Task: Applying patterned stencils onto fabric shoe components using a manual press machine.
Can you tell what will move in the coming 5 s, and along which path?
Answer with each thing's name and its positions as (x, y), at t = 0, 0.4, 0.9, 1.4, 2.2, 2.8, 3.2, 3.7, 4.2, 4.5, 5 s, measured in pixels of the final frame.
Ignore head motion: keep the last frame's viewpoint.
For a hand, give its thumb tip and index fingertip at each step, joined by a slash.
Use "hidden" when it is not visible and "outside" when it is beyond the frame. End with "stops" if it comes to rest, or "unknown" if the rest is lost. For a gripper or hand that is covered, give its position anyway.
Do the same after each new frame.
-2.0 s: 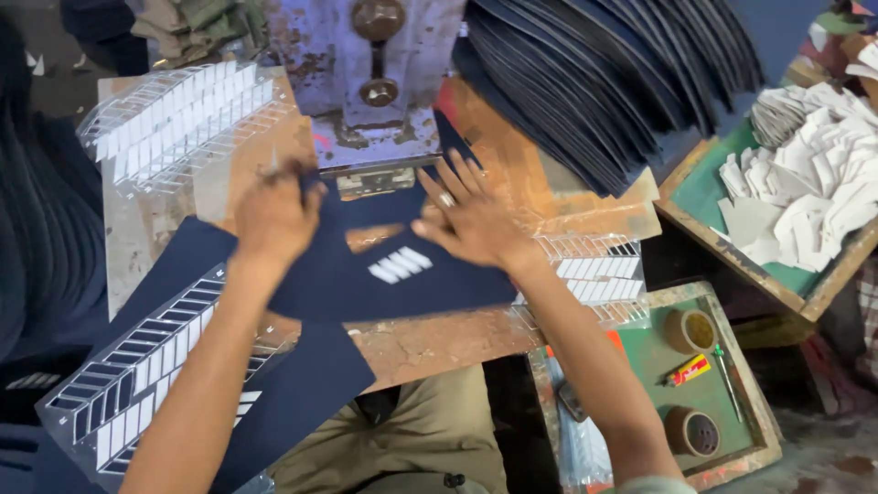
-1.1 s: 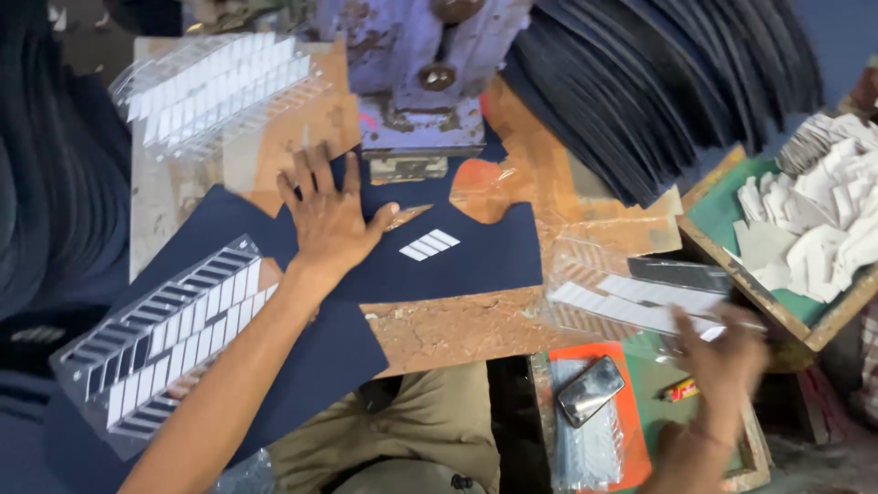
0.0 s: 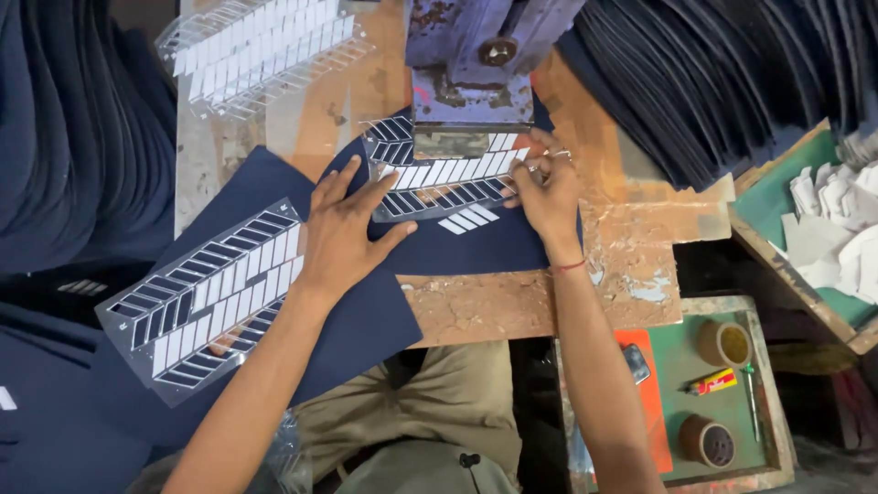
navy fabric shoe upper: (261, 316) (261, 316) (261, 316) (281, 356) (342, 323) outside (65, 397) stops
navy fabric shoe upper: (460, 213) (460, 213) (460, 213) (460, 213) (460, 213) (460, 213) (459, 210) (428, 213) (248, 322) (245, 308) (245, 308)
navy fabric shoe upper: hidden hidden hidden hidden hidden hidden hidden hidden hidden (466, 251) (455, 191)
clear stencil sheet with white stripes: (209, 299) (209, 299) (209, 299) (281, 370) (499, 309) (571, 216) (597, 265) (634, 279) stops
clear stencil sheet with white stripes: (446, 167) (446, 171) (447, 172) (419, 172) (419, 172) (419, 172) (454, 163) (414, 189) (212, 294) stops
left hand: (413, 228)/(392, 174) (410, 230)/(392, 180) (376, 237)/(344, 172) (243, 363)/(236, 314) (344, 291)/(342, 254) outside (428, 174)/(363, 90) (401, 179)/(354, 120) (269, 268)/(204, 189) (390, 199)/(390, 169) (429, 171)/(390, 93)
right hand: (515, 164)/(531, 134) (514, 164)/(529, 134) (524, 183)/(547, 148) (461, 335)/(489, 255) (582, 278)/(591, 294) (619, 225)/(618, 224) (676, 260)/(688, 253) unknown

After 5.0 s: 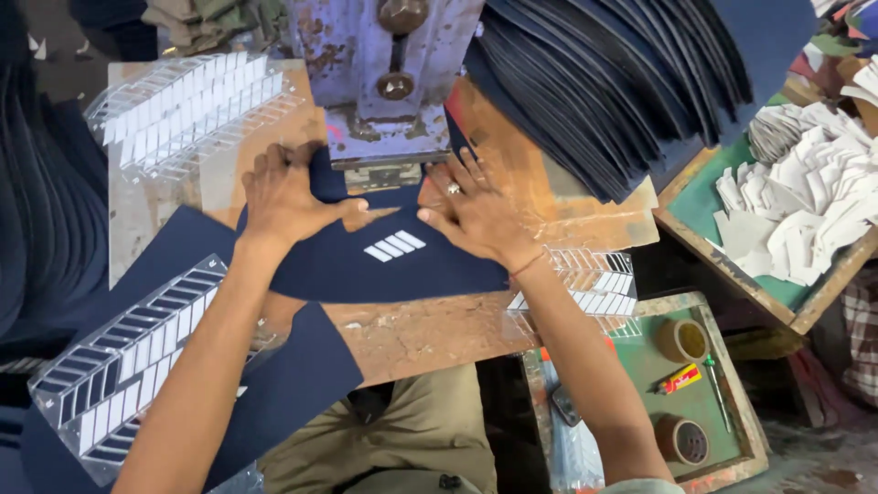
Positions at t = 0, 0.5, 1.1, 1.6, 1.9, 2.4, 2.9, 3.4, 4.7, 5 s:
navy fabric shoe upper: (192, 377) (192, 377) (192, 377) (192, 377) (192, 377) (192, 377) (194, 378) (308, 378) outside outside
navy fabric shoe upper: (373, 233) (389, 246) (389, 237) stops
clear stencil sheet with white stripes: (583, 295) (566, 298) (343, 235) (336, 206) stops
clear stencil sheet with white stripes: (137, 370) (137, 370) (137, 370) (137, 370) (137, 370) (137, 370) (156, 367) (299, 380) hidden (525, 237)
left hand: (362, 213)/(315, 145) (373, 249)/(334, 199) (371, 289)/(346, 238) (364, 279)/(335, 232) (356, 266)/(331, 220) (353, 272)/(331, 225) (221, 317)/(151, 260) (272, 368)/(269, 344) outside (249, 259)/(148, 207)
right hand: (425, 218)/(431, 170) (574, 276)/(624, 246) (433, 246)/(432, 256) (404, 202)/(416, 178) (407, 204)/(414, 172) (403, 204)/(409, 175) (450, 270)/(452, 246) (373, 347)/(405, 248) unknown

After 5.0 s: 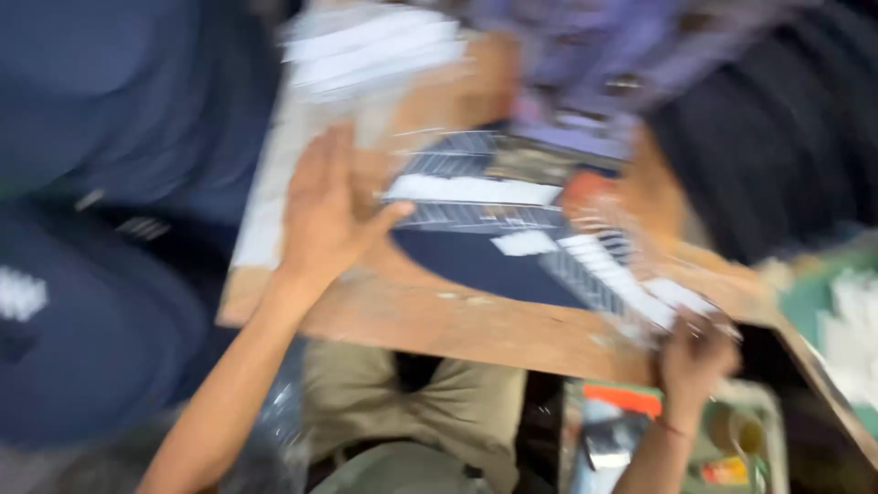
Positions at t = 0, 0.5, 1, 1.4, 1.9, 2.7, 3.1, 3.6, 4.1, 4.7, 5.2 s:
navy fabric shoe upper: (501, 233) (523, 237) (318, 289) (346, 291) (346, 291) (346, 291) (346, 291) (346, 291) (346, 291) (346, 291) (319, 317)
navy fabric shoe upper: hidden hidden hidden (492, 291) (502, 230) (511, 236) stops
clear stencil sheet with white stripes: (473, 185) (488, 203) (266, 279) (256, 289) (256, 289) (256, 289) (256, 289) (256, 289) (256, 289) (256, 289) (283, 335)
clear stencil sheet with white stripes: (624, 281) (688, 351) (688, 351) (688, 351) (688, 351) (726, 375) (379, 217) (469, 189) stops
left hand: (388, 207)/(329, 128) (514, 194)/(493, 129) (304, 259)/(259, 181) (467, 225)/(467, 197) (500, 202)/(483, 122) (479, 284)/(473, 215) (483, 280)/(464, 241) (479, 269)/(469, 210) (475, 265)/(471, 210) (430, 273)/(448, 217) (297, 301)/(273, 264)
right hand: (687, 319)/(688, 318) outside unknown

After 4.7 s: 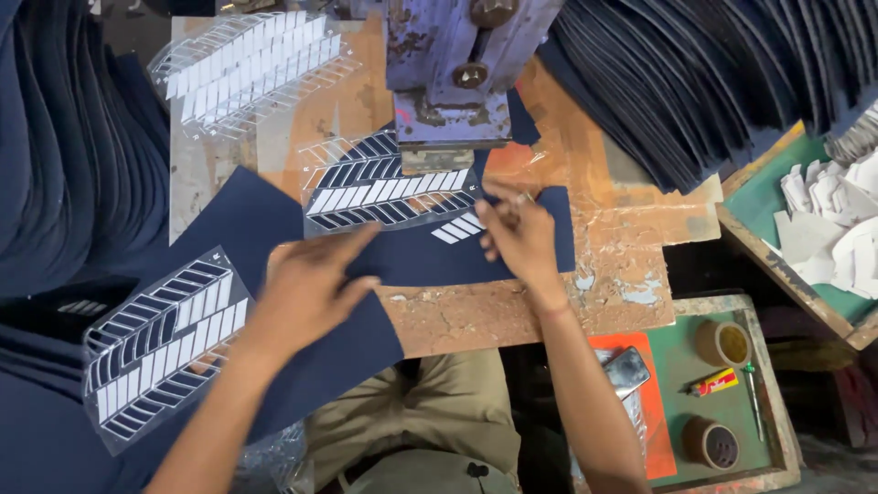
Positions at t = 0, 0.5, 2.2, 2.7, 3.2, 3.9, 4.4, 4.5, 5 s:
navy fabric shoe upper: (240, 329) (237, 362) (17, 419) stops
navy fabric shoe upper: (446, 217) (446, 217) (446, 217) (449, 215) (264, 300) (243, 309) stops
navy fabric shoe upper: hidden hidden hidden hidden hidden (447, 267) (440, 210) stops
clear stencil sheet with white stripes: (167, 350) (224, 384) (604, 252) (644, 263) stops
clear stencil sheet with white stripes: (391, 182) (391, 182) (391, 182) (403, 193) (205, 318) (177, 331) stops
left hand: (362, 278)/(362, 219) (236, 344)/(200, 315) (135, 280)/(14, 281) (431, 175)/(389, 108) (216, 305)/(146, 256) (426, 269)/(381, 189) (426, 182)/(370, 119) (428, 186)/(371, 122) (423, 187)/(373, 131)
right hand: (481, 206)/(486, 187) (331, 300)/(322, 275) (582, 257)/(585, 241) (741, 214)/(777, 184) outside (513, 315)/(520, 260) (489, 191)/(506, 142) (499, 209)/(519, 160) (678, 333)/(672, 342)

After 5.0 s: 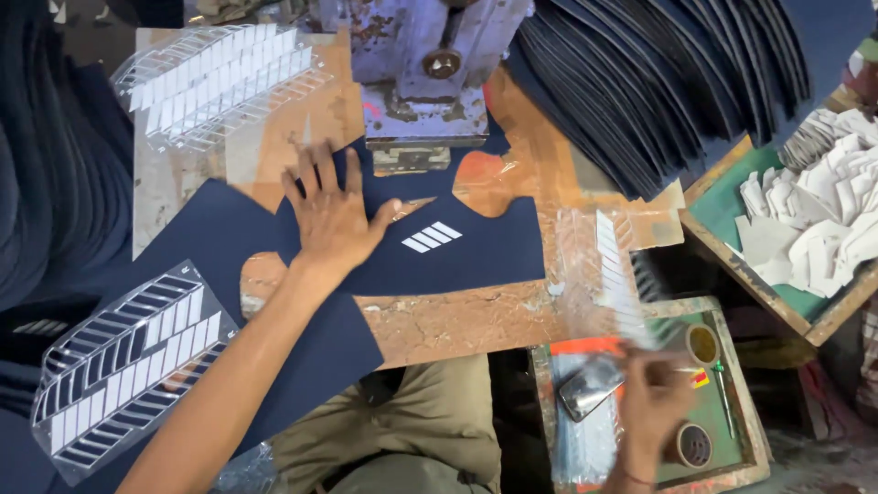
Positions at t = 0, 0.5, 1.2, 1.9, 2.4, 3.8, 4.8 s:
navy fabric shoe upper: (206, 343) (206, 343) (206, 343) (206, 343) (214, 348) (231, 360) (57, 396)
clear stencil sheet with white stripes: (615, 281) (402, 240) (465, 173) (462, 173) (447, 175) stops
clear stencil sheet with white stripes: (134, 370) (134, 370) (134, 370) (134, 370) (138, 367) (552, 236) (579, 265)
left hand: (398, 207)/(347, 153) (392, 252)/(373, 192) (400, 245)/(383, 194) (396, 247)/(382, 197) (205, 291)/(167, 230) (225, 360)/(167, 303) (380, 192)/(316, 122)
right hand: (649, 344)/(644, 353) (504, 230)/(502, 212) (526, 153)/(533, 131) (522, 149)/(529, 129) (552, 218)/(560, 200) (616, 207)/(630, 225) (571, 268)/(575, 275)

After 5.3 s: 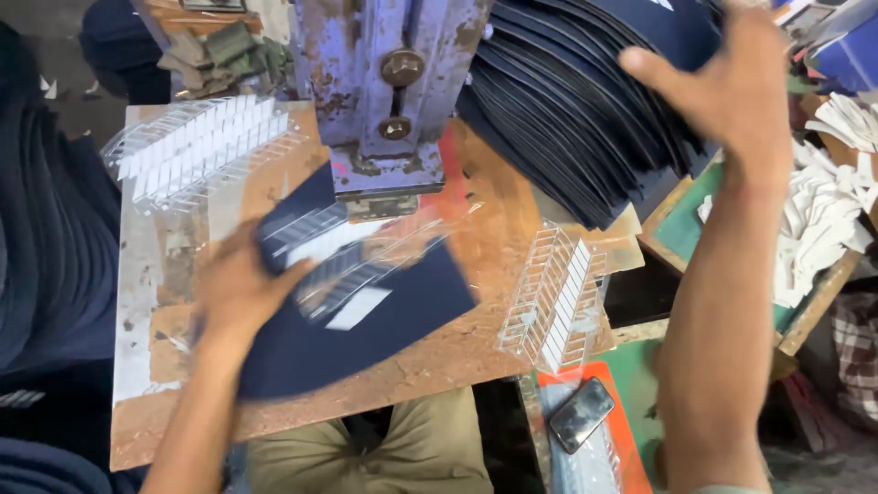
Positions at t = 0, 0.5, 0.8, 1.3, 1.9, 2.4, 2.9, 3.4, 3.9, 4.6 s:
navy fabric shoe upper: (350, 295) (164, 418) (166, 400) stops
navy fabric shoe upper: hidden hidden (378, 312) (369, 260) (382, 263) (371, 261) stops
clear stencil sheet with white stripes: (350, 247) (180, 348) (160, 364) stops
clear stencil sheet with white stripes: (556, 302) (556, 302) (556, 302) (556, 302) (556, 302) (609, 321) (383, 278) (420, 212) stops
left hand: (313, 265)/(257, 220) (199, 357)/(146, 294) (316, 279)/(315, 248) (340, 238)/(292, 188) (371, 268)/(336, 219) (365, 297)/(338, 243) (362, 286)/(337, 234) (369, 287)/(340, 237) (366, 287)/(339, 234) (324, 300)/(296, 242)

